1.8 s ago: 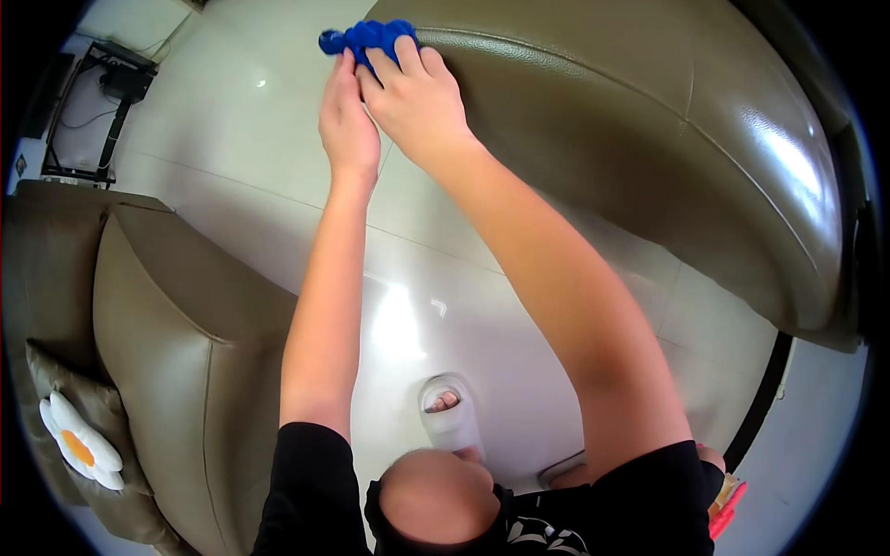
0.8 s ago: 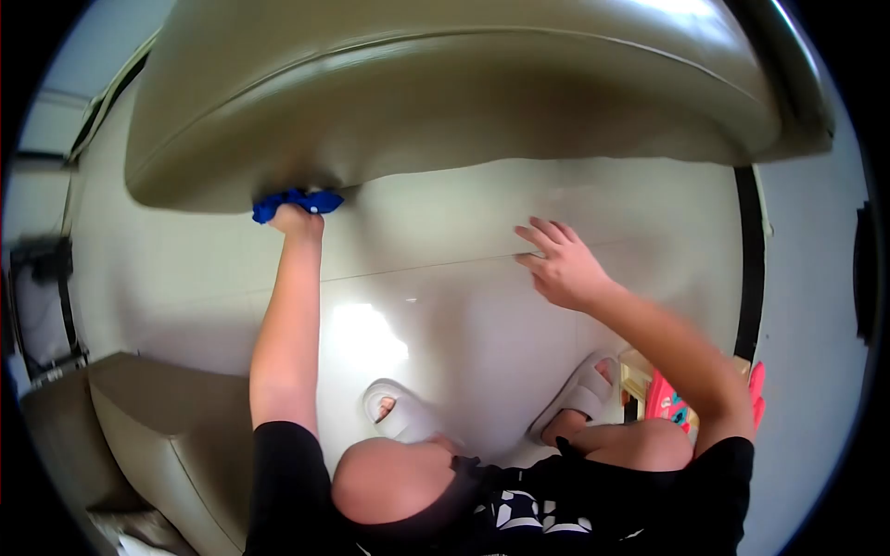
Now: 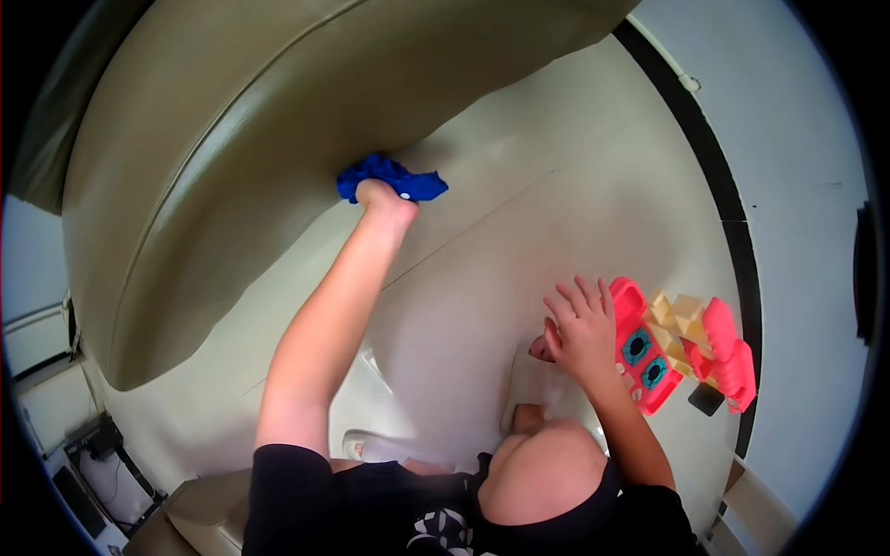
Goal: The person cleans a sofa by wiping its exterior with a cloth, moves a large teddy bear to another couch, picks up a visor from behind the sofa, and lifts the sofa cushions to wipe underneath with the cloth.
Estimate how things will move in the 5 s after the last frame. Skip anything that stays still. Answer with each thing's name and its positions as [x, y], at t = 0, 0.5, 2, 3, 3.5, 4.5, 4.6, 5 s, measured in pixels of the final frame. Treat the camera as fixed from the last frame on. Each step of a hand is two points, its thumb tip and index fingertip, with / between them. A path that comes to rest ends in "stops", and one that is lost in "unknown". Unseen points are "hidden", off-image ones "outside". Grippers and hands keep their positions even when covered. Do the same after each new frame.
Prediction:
blue cleaning cloth: [389, 178] [472, 132] [538, 99] outside [567, 2] [635, 14] [626, 20] outside
pink toy kitchen set: [679, 349] [667, 358] [674, 373] stops
left hand: [364, 166]/[378, 157] [460, 109]/[494, 115] [507, 63]/[504, 53] outside outside outside outside outside
right hand: [557, 323]/[554, 299] [616, 309]/[616, 298] [611, 127]/[575, 111] outside outside [630, 7]/[630, 5] [587, 14]/[603, 8] outside

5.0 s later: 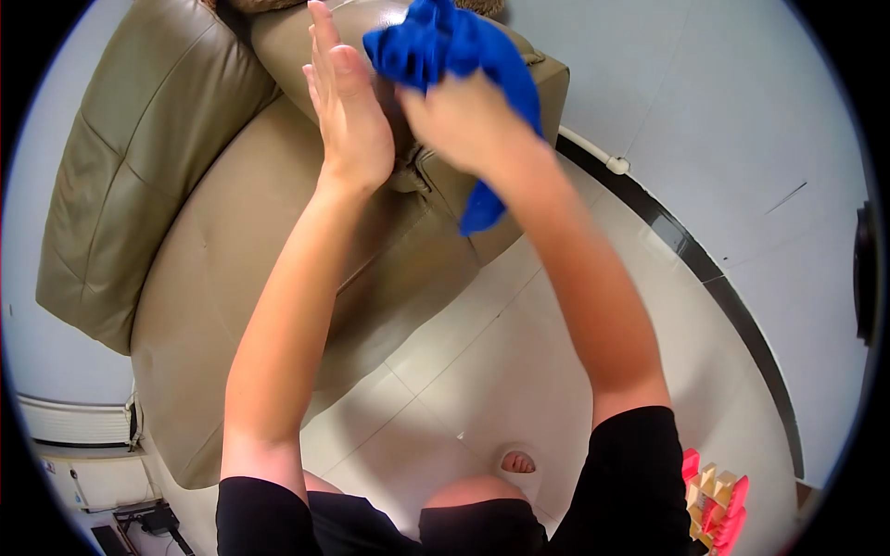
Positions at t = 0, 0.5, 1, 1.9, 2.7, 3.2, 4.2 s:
blue cleaning cloth: [459, 58] [478, 79] [476, 175] [497, 226] [522, 226] [474, 233] [403, 275]
left hand: [331, 44]/[316, 6] [376, 53]/[334, 9] [416, 48]/outside [374, 41]/[382, 3] [357, 59]/[368, 39] [358, 54]/[384, 1] [464, 59]/[441, 5]
right hand: [413, 108]/[410, 96] [452, 111]/[457, 85] [412, 197]/[438, 144] [493, 204]/[501, 192] [543, 203]/[534, 195] [422, 259]/[427, 242] [376, 306]/[381, 293]

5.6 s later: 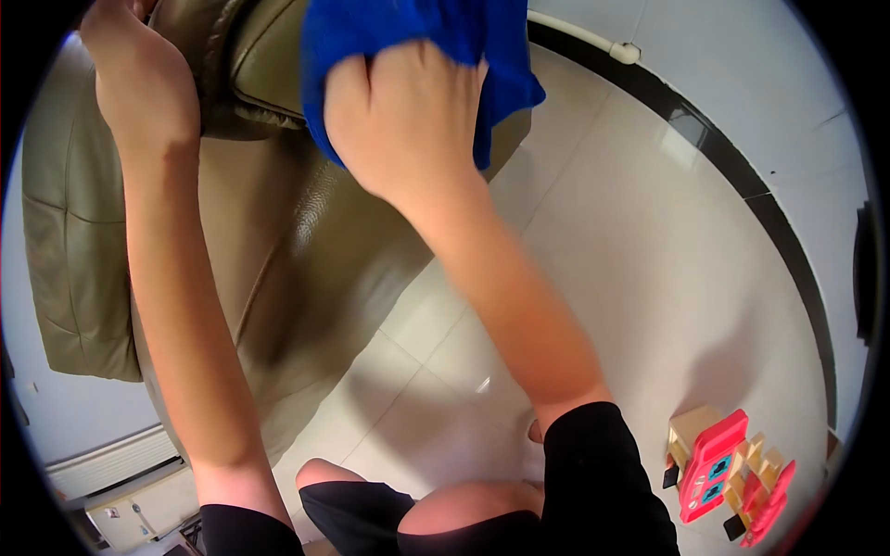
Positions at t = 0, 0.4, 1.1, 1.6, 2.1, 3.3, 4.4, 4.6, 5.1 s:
blue cleaning cloth: [417, 39] [461, 124] [486, 199] [403, 66] [505, 90] [501, 281] hidden hidden hidden
right hand: [356, 57]/[372, 93] outside [498, 174]/[482, 163] [304, 13]/outside [494, 65]/[499, 51] [459, 294]/[448, 287] unknown

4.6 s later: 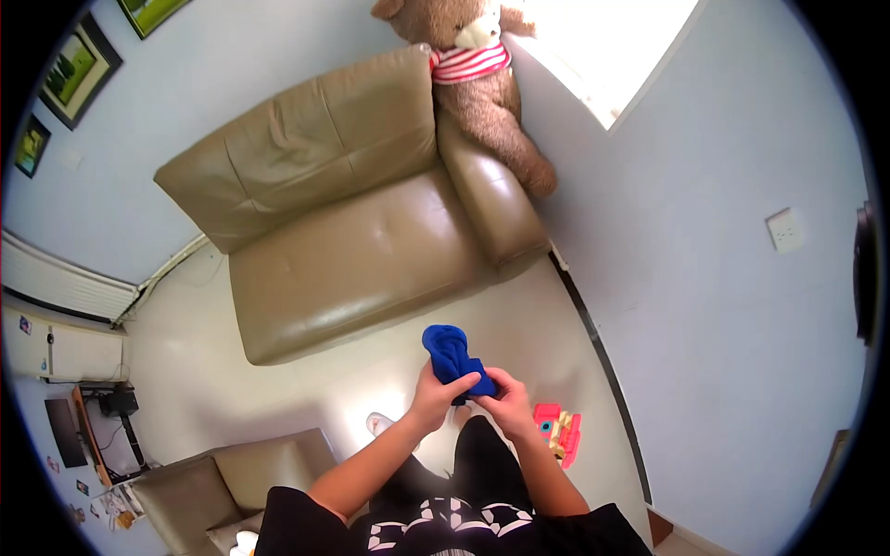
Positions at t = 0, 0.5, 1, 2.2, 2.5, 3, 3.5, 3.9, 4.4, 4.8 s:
blue cleaning cloth: [456, 363] [535, 306] [510, 204] [514, 105] [517, 101] [489, 81] [475, 109] [483, 134] [516, 115] [498, 155]
large teddy bear in striped shirt: [476, 76] [476, 76] [476, 76] [476, 76] [476, 76] [476, 76] [471, 77] [472, 70] [499, 78] [497, 117]
left hand: [473, 374]/[463, 355] [487, 309]/[485, 297] [440, 218]/[450, 213] [472, 126]/[462, 113] [461, 122]/[469, 119] [496, 86]/[490, 93] [475, 108]/[469, 118] [483, 138]/[470, 138] [504, 87]/[477, 89] [492, 136]/[479, 129]
right hand: [474, 395]/[477, 369] [582, 311]/[584, 305] [565, 176]/[563, 177] [554, 114]/[543, 75] [547, 79]/[544, 75] [510, 86]/[499, 80] [471, 30]/[491, 14] [491, 24]/[504, 15] [541, 83]/[551, 58] [558, 153]/[555, 145]

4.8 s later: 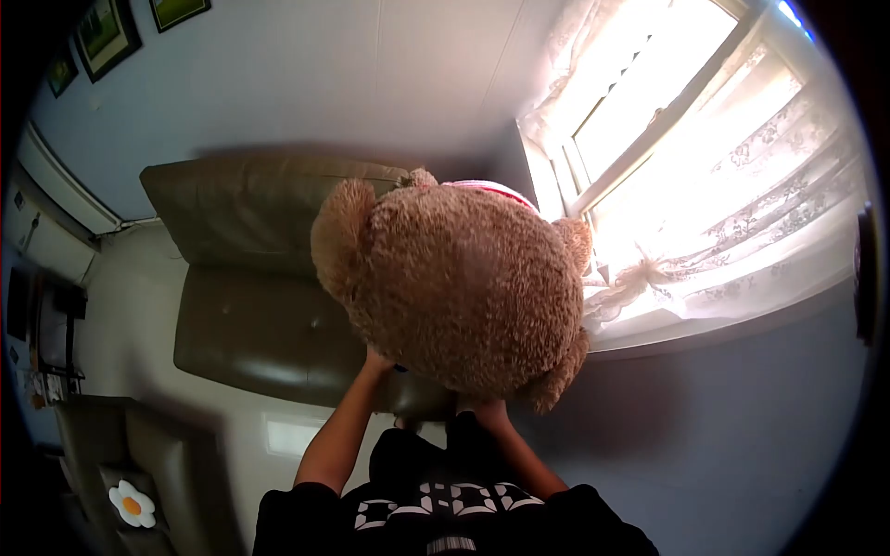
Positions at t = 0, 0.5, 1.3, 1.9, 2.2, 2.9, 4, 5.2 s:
blue cleaning cloth: [400, 368] [376, 429] [333, 537] outside outside outside outside [123, 471]
large teddy bear in striped shirt: [466, 278] [459, 328] [304, 384] [155, 484] [130, 504] outside outside [151, 553]
left hand: [405, 346]/[401, 326] [427, 392]/[421, 369] [330, 528]/[317, 510] outside outside outside unknown
right hand: [463, 397]/[474, 377] [563, 389]/[571, 385] [334, 405]/[343, 347] [119, 526]/[116, 504] unknown

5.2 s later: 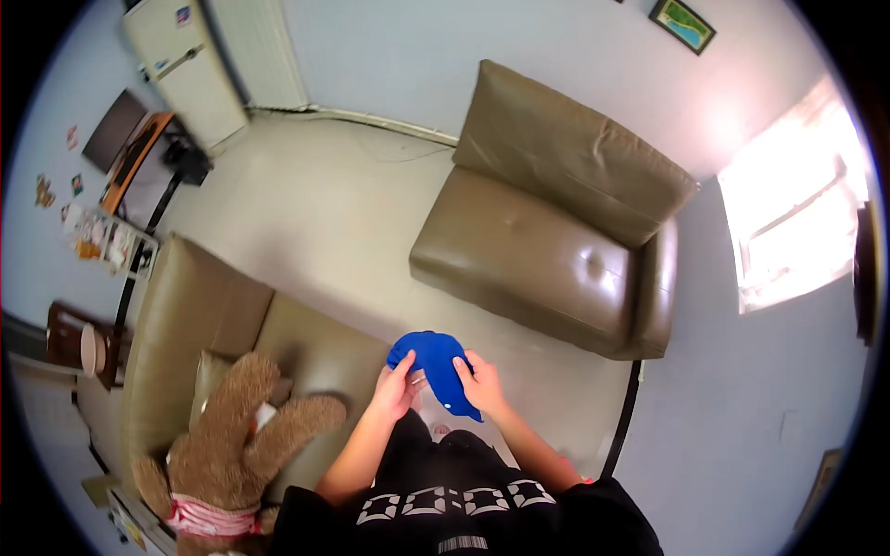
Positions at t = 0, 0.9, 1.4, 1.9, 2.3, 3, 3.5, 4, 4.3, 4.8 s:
blue cleaning cloth: [437, 366] [502, 177] [482, 131] [453, 62] [477, 66] [498, 81] [492, 82] [435, 105] [431, 114] [459, 98]
olive-brown leather sofa: [556, 220] [556, 220] [556, 220] [556, 220] [556, 220] [551, 147] [534, 173] [518, 183] [520, 169] [538, 159]
left hand: [412, 350]/[418, 347] [489, 160]/[498, 166] [480, 116]/[483, 121] [453, 55]/[456, 63] [484, 54]/[482, 63] [509, 85]/[497, 87] [496, 89]/[487, 87] [446, 115]/[438, 108] [431, 116]/[429, 121] [461, 97]/[459, 100]
right hand: [455, 359]/[455, 358] [524, 197]/[524, 201] [495, 147]/[495, 153] [460, 119]/[464, 121] [462, 118]/[461, 121] [475, 100]/[473, 102] [479, 137]/[481, 139] [427, 132]/[433, 131] [423, 140]/[437, 135] [411, 128]/[415, 126]

